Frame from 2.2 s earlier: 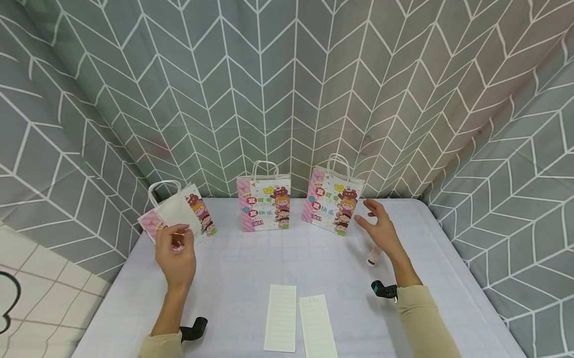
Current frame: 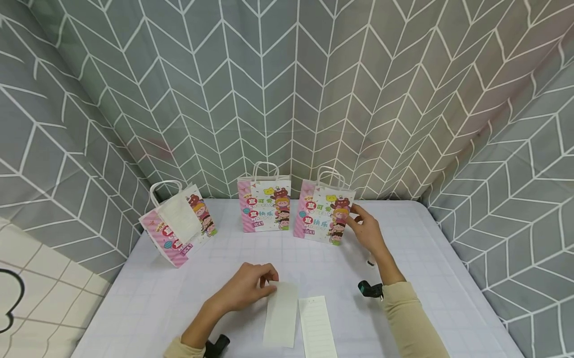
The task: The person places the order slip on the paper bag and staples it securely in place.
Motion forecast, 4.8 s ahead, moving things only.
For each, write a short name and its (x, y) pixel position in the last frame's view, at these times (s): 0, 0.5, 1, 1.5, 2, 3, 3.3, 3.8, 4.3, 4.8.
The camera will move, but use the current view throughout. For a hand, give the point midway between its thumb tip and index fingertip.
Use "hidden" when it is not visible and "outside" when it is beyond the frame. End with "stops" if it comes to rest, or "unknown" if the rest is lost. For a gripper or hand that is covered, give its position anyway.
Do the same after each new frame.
pink and white cartoon paper bag: (323, 212) (318, 219) (314, 225) (305, 235) (296, 245) (290, 253) (293, 254) stops
white order slip: (281, 314) (285, 295) (288, 268) (298, 251) (290, 244) (288, 247) (292, 249) stops
left hand: (275, 290) (275, 275) (276, 257) (278, 246) (278, 234) (277, 229) (282, 230) stops
right hand: (346, 210) (340, 216) (338, 222) (330, 229) (318, 237) (310, 245) (306, 232) stops

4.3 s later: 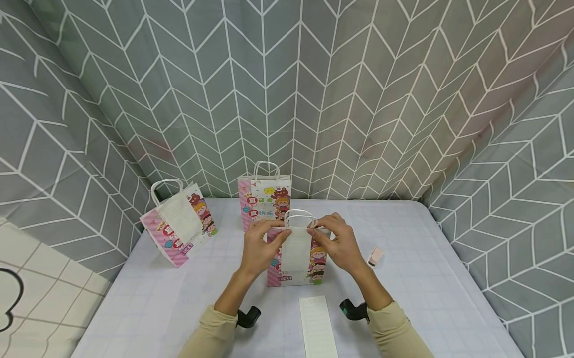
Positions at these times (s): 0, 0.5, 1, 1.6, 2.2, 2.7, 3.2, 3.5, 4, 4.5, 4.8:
small pink stapler: (376, 257) (376, 257) (376, 257) (376, 257) (376, 257) (376, 257) (374, 258) (374, 258) (373, 256) (368, 255) (358, 247)
right hand: (308, 233) (308, 233) (308, 234) (310, 234) (334, 237) (367, 247) (372, 249) (373, 253) (368, 253) (362, 250) (354, 242)

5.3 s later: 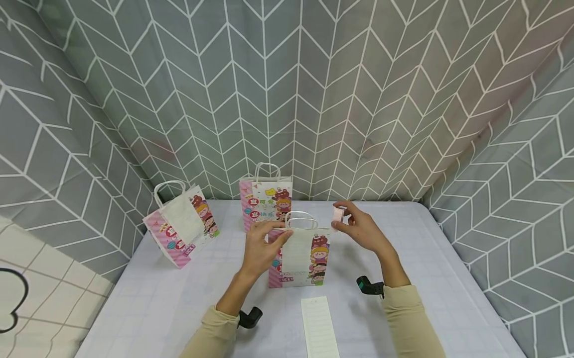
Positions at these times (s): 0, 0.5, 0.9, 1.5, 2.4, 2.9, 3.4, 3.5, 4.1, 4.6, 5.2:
small pink stapler: (338, 217) (310, 209) (302, 217) (297, 222) stops
right hand: (332, 215) (305, 206) (295, 217) (290, 224) (292, 228) stops

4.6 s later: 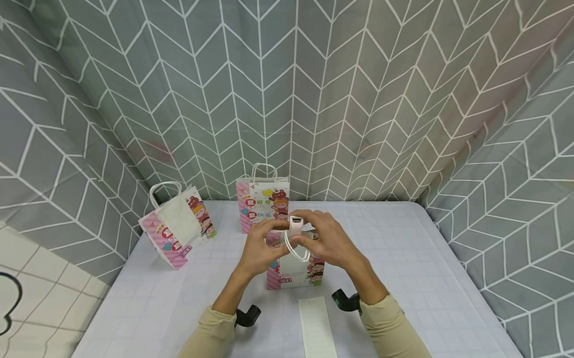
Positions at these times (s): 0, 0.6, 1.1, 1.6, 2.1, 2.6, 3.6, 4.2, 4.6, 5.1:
left hand: (291, 236) (291, 236) (294, 237) (293, 237) (293, 237) (293, 237) (272, 254) (269, 261) (269, 261) (265, 260)

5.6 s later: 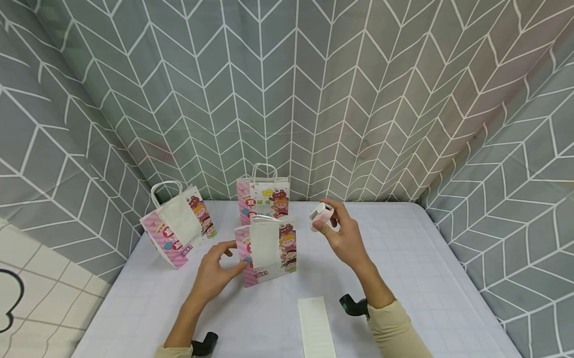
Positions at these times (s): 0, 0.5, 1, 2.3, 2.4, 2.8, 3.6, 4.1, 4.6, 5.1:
pink and white cartoon paper bag: (267, 251) (229, 247) (202, 242) stops
pink and white cartoon paper bag: (264, 204) (264, 204) (264, 204) (264, 204) (264, 204) (264, 204) (266, 205) (273, 206) (280, 209) (284, 213)
white order slip: (265, 246) (227, 240) (201, 235) (193, 234) stops
white order slip: (317, 329) (317, 329) (317, 329) (317, 329) (317, 329) (317, 329) (317, 329) (320, 329) (318, 332) (311, 318)
small pink stapler: (321, 215) (344, 233) (353, 248) stops
left hand: (241, 256) (203, 257) (177, 260) (207, 234) (219, 229) (246, 213) (244, 195) (247, 195) (256, 201) (260, 206)
right hand: (318, 215) (341, 231) (351, 243) (352, 237) (346, 243) (325, 283) (319, 307) (322, 308) (321, 305) (319, 289)

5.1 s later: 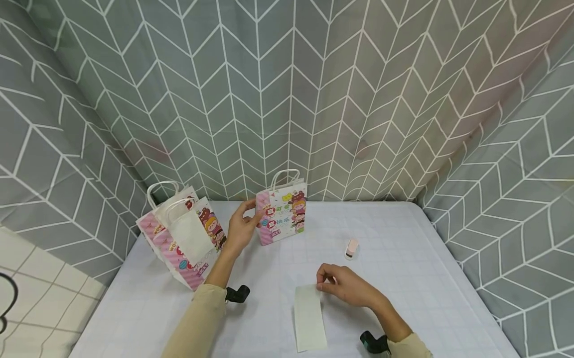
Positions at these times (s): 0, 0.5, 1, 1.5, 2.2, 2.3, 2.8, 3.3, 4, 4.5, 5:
pink and white cartoon paper bag: (282, 213) (291, 226) (296, 245) (299, 252) stops
white order slip: (309, 318) (305, 271) (300, 250) stops
left hand: (258, 206) (265, 215) (270, 225) (272, 234) (290, 230) stops
right hand: (317, 289) (320, 252) (318, 238) (318, 234) (314, 236) (314, 236) (315, 232) (314, 232) (323, 227) (353, 231) (349, 244)

